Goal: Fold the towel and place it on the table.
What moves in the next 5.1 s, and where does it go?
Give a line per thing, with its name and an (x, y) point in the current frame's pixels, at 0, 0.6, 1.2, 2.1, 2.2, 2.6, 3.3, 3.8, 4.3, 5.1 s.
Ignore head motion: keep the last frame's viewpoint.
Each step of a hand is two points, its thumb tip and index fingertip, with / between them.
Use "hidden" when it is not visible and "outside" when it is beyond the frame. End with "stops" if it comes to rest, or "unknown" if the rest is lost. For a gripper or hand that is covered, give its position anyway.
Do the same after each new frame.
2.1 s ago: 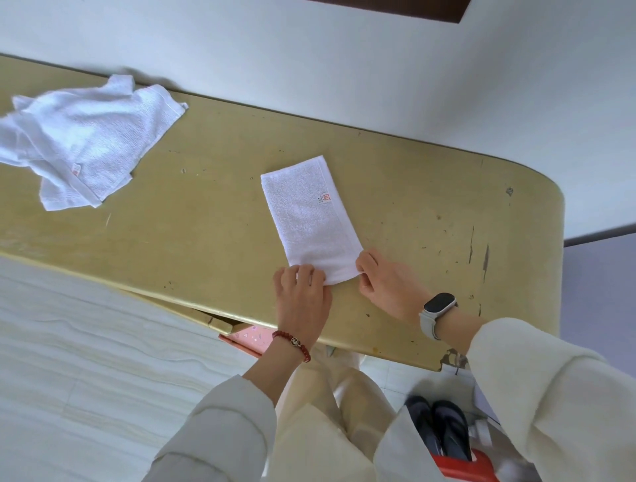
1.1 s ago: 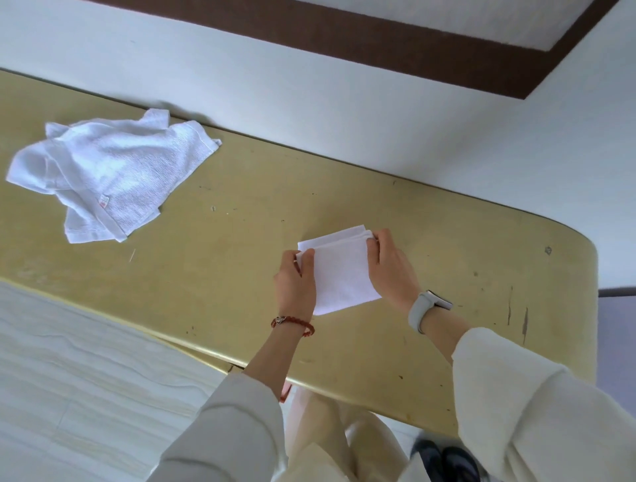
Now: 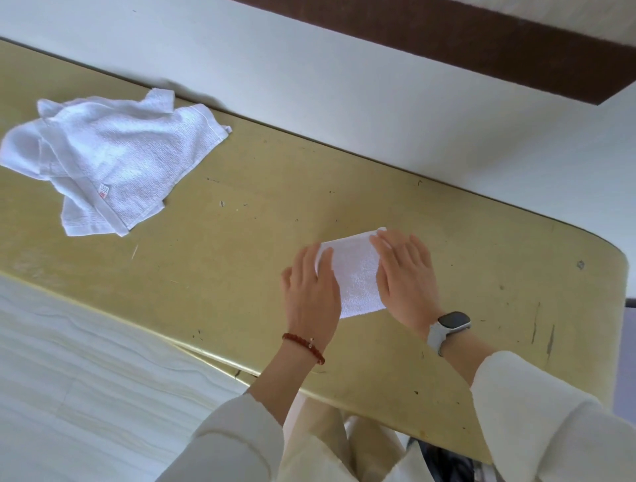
white towel: (355, 274) (352, 275) (356, 273) outside outside hidden hidden hidden hidden outside
left hand: (326, 273)/(326, 251) (337, 282)/(326, 256) (316, 263)/(311, 261) outside outside unknown
right hand: (383, 261)/(376, 237) (368, 270)/(361, 247) (386, 259)/(389, 265) outside/(25, 474) outside unknown

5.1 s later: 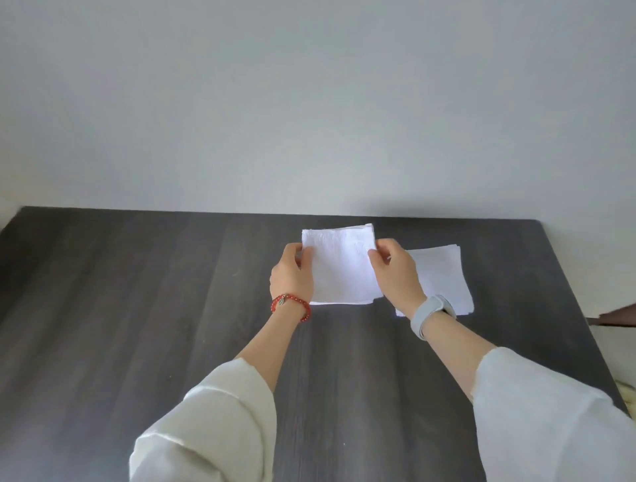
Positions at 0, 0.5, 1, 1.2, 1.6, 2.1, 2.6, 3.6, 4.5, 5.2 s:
left hand: (304, 247)/(305, 247) (301, 247)/(298, 245) (327, 262)/(318, 237) (326, 250)/(316, 227) outside unknown
right hand: (373, 250)/(370, 249) (367, 255)/(370, 244) (350, 260)/(352, 237) (381, 247)/(377, 228) outside unknown

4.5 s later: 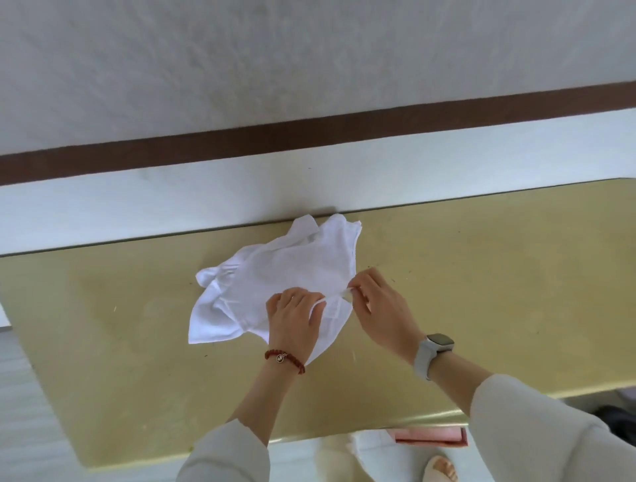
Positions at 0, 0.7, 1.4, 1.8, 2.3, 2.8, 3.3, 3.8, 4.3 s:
white towel: (298, 273) (631, 270) outside (632, 313) (604, 298) (584, 293) (581, 292) stops
left hand: (318, 302)/(322, 304) (558, 276)/(551, 272) outside (586, 356)/(576, 348) (544, 282)/(543, 288) (520, 271)/(522, 275) (517, 265)/(506, 268) (561, 261)/(552, 263) (547, 259)/(548, 263)
right hand: (354, 286)/(350, 288) outside outside outside outside outside/(623, 250) (629, 254)/(623, 251) (592, 257)/(583, 260) (592, 250)/(583, 258)

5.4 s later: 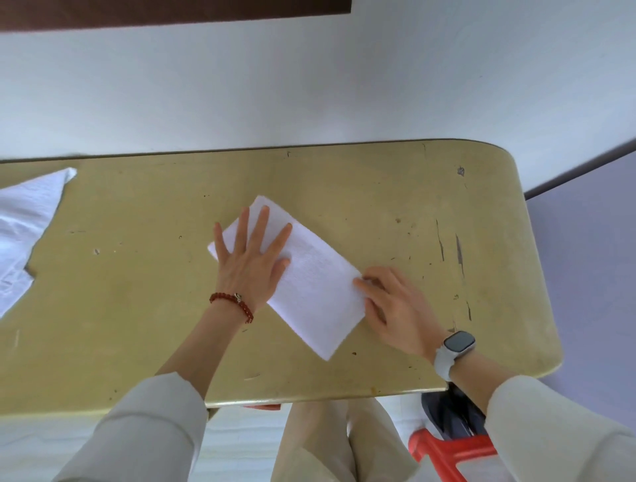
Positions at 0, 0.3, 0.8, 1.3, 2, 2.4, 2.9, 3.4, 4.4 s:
white towel: (295, 278) (282, 266) (281, 268) (277, 263) (283, 291) (277, 283) (275, 277) (268, 282) (277, 277)
left hand: (285, 256)/(284, 228) (289, 288)/(293, 278) (300, 339)/(310, 333) (325, 343)/(307, 328) (269, 294)/(270, 309) (230, 262)/(236, 270) (236, 251)/(231, 271) (227, 282)/(228, 262) (240, 283)/(240, 295)
right hand: (368, 294)/(360, 283) (355, 317)/(350, 315) (363, 315)/(360, 318) (361, 306)/(358, 310) (323, 280)/(329, 289) (284, 232)/(296, 246) (290, 225)/(296, 241) (291, 261)/(280, 240) (304, 251)/(309, 255)

